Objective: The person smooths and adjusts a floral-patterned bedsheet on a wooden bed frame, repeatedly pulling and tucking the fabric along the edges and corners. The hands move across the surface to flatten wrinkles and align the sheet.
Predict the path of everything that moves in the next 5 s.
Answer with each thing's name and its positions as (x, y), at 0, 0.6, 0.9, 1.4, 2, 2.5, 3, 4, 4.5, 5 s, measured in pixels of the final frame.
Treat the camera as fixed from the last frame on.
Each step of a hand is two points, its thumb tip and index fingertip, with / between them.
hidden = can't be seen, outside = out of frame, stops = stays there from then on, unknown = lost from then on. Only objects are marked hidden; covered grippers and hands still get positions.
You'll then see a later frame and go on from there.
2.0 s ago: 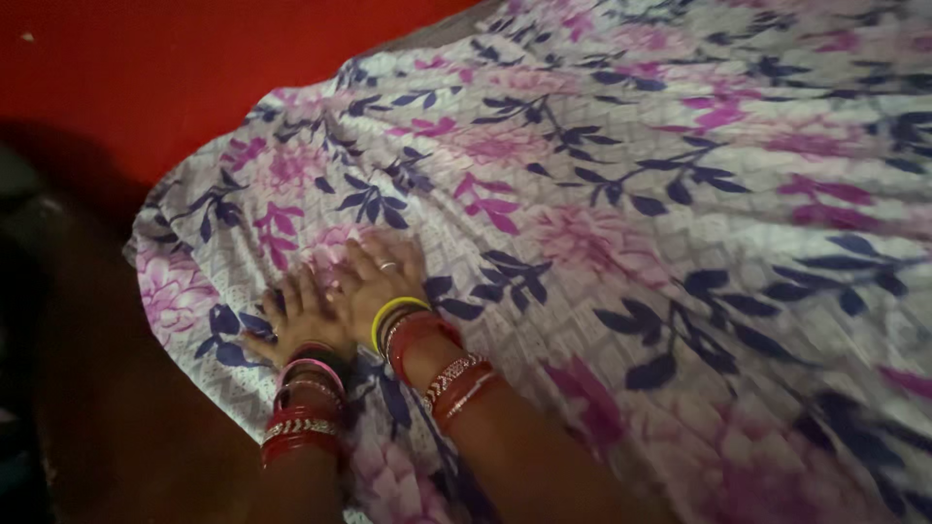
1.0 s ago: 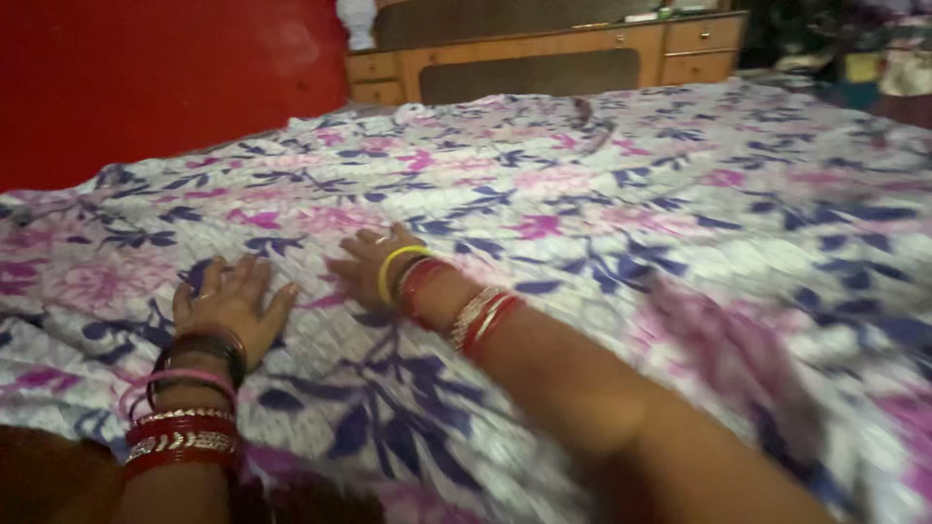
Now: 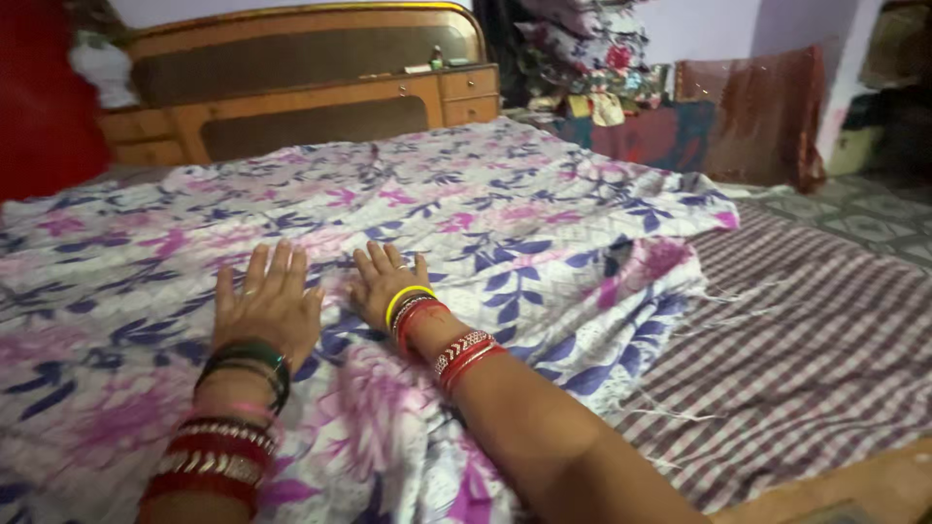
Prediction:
floral bedsheet: (342, 247) (383, 230) (376, 235) (375, 219) (426, 235) (445, 258) (460, 266) (514, 247) (508, 232) (529, 226)
left hand: (316, 293)/(296, 253) (390, 274)/(379, 246) (393, 273)/(379, 258) (397, 287)/(382, 263) (666, 320)/(623, 303) (776, 250)/(750, 255) (781, 293)/(749, 302) (678, 276)/(663, 283) (748, 329)/(689, 280) (800, 264)/(739, 171)
right hand: (353, 289)/(361, 251) (390, 280)/(395, 246) (394, 276)/(405, 244) (388, 274)/(416, 236) (628, 269)/(671, 259) (727, 244)/(724, 253) (818, 231)/(808, 229) (771, 283)/(800, 257) (729, 250)/(744, 272) (792, 169)/(782, 174)

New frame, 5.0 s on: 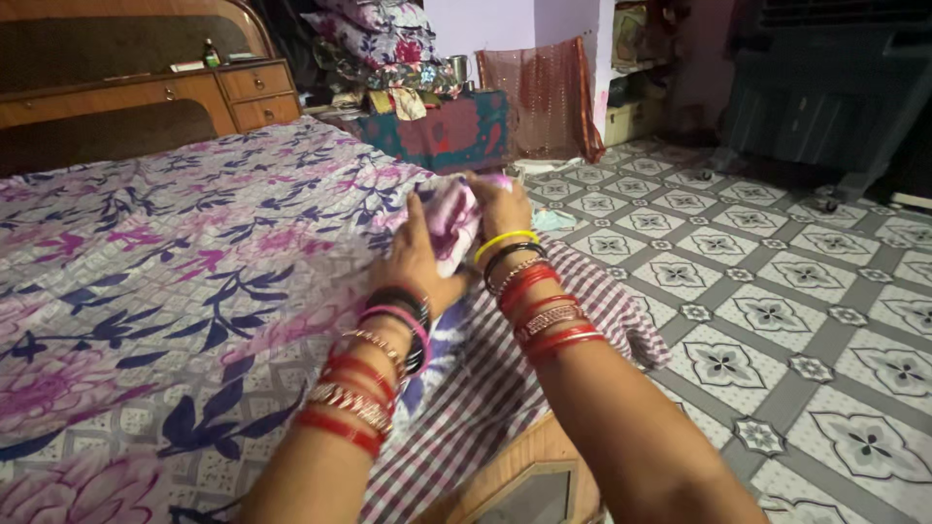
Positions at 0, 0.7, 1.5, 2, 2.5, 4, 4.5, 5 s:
floral bedsheet: (204, 284) (196, 276) (179, 264) (280, 277) (293, 282) (295, 284) (286, 280) (321, 273)
left hand: (465, 278)/(405, 199) (345, 285)/(354, 288) (204, 296)/(243, 275) (482, 319)/(493, 327) (406, 308)/(396, 306) (384, 304)/(364, 304) (372, 299)/(350, 295) (482, 308)/(464, 270)
right hand: (474, 183)/(473, 186) (441, 270)/(478, 269) (434, 160)/(441, 158) (552, 198)/(576, 165) (605, 226)/(618, 233) (585, 237)/(592, 232) (580, 242)/(597, 246) (632, 200)/(647, 195)

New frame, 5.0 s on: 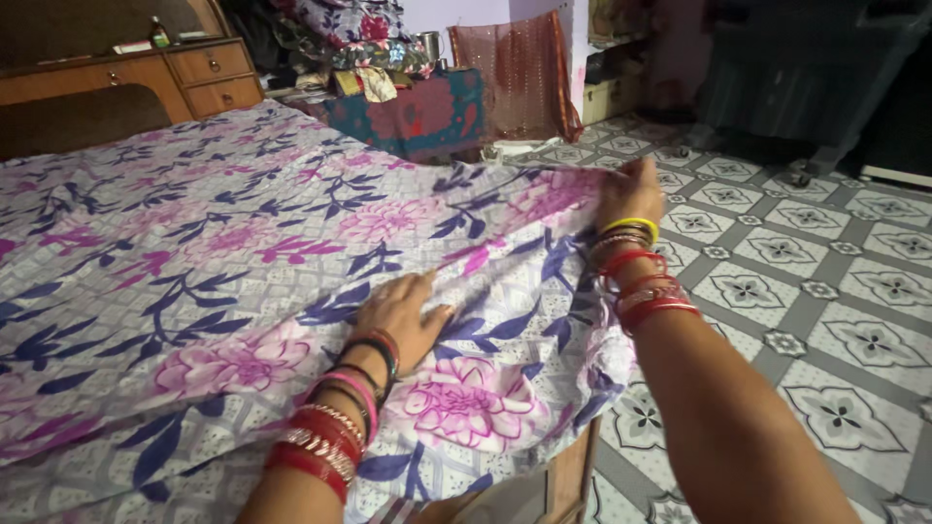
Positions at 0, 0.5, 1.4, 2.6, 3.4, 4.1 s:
floral bedsheet: (269, 277) (278, 275) (180, 306) outside (135, 362) (190, 304)
left hand: (448, 307)/(428, 267) (414, 290)/(408, 286) (399, 290)/(382, 282) (220, 513)/(259, 491) (175, 434)/(174, 413) (61, 345)/(61, 339)
right hand: (606, 184)/(621, 179) (569, 223)/(565, 199) (468, 282)/(497, 259) (487, 399)/(462, 346) (446, 264)/(446, 260) (402, 201)/(408, 194)

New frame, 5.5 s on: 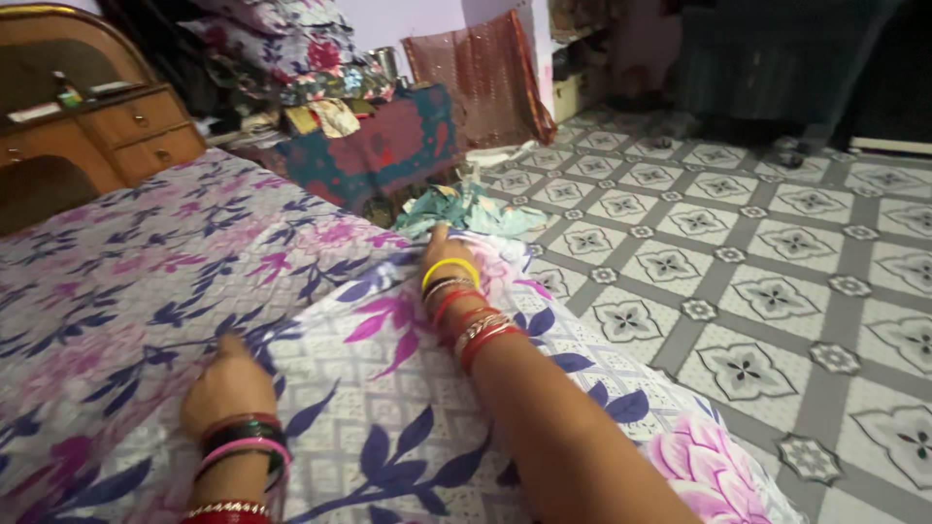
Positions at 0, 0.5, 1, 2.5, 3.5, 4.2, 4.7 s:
floral bedsheet: (262, 327) (301, 310) (325, 391) outside outside outside outside
left hand: (236, 363)/(231, 359) (319, 346)/(311, 333) (459, 399)/(452, 365) outside outside outside outside
right hand: (429, 243)/(446, 240) (401, 290)/(424, 262) (499, 352)/(488, 325) outside outside outside outside

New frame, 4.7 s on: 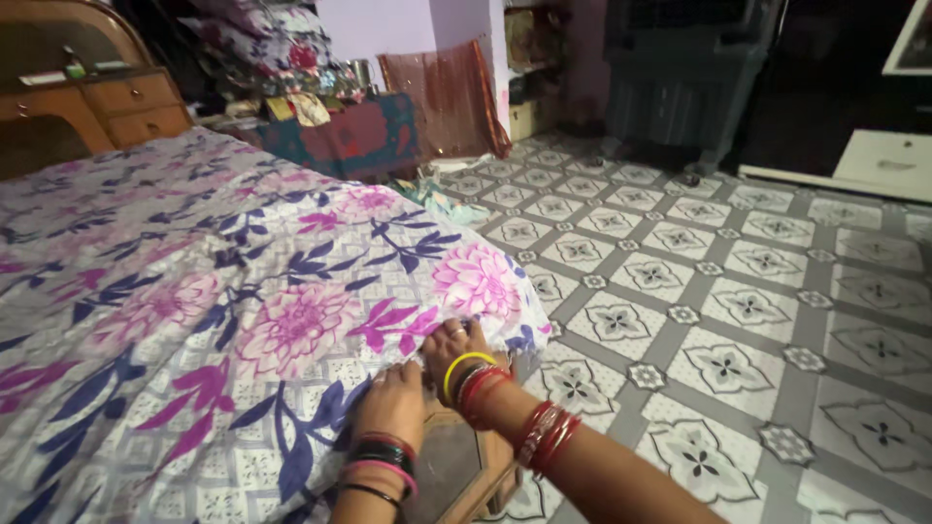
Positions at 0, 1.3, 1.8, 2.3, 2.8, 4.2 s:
floral bedsheet: (211, 291) (207, 278) (143, 308) (85, 346) (50, 345) (3, 367)
left hand: (413, 381)/(413, 366) (391, 415)/(377, 400) (397, 425)/(388, 412) (388, 428)/(397, 419) (175, 386)/(146, 335) outside
right hand: (439, 377)/(434, 343) (410, 397)/(389, 380) (377, 403)/(362, 388) (419, 406)/(408, 387) (313, 364)/(328, 338) (238, 420)/(235, 371)

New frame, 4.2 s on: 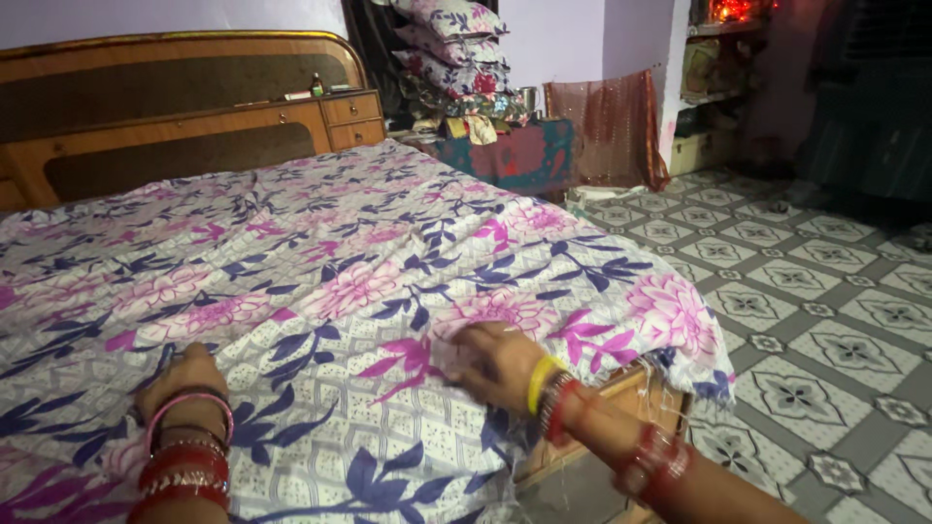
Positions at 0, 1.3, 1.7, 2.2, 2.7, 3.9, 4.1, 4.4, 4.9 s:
floral bedsheet: (306, 298) (275, 313) (291, 297) (306, 304) (323, 312) (377, 294) (395, 298) (416, 284) (432, 272)
left hand: (204, 367)/(192, 355) (393, 516)/(402, 480) (415, 477)/(400, 470) (424, 520)/(400, 461) outside/(397, 473) (537, 425)/(521, 409) (541, 431)/(524, 403) (560, 459)/(528, 396) (647, 382)/(629, 359)
right hand: (460, 381)/(456, 339) (484, 442)/(474, 420) (464, 500)/(444, 456) outside/(455, 443) (471, 498)/(448, 431) (558, 420)/(543, 386) (554, 434)/(543, 396) (661, 432)/(623, 371) (638, 359)/(634, 349)

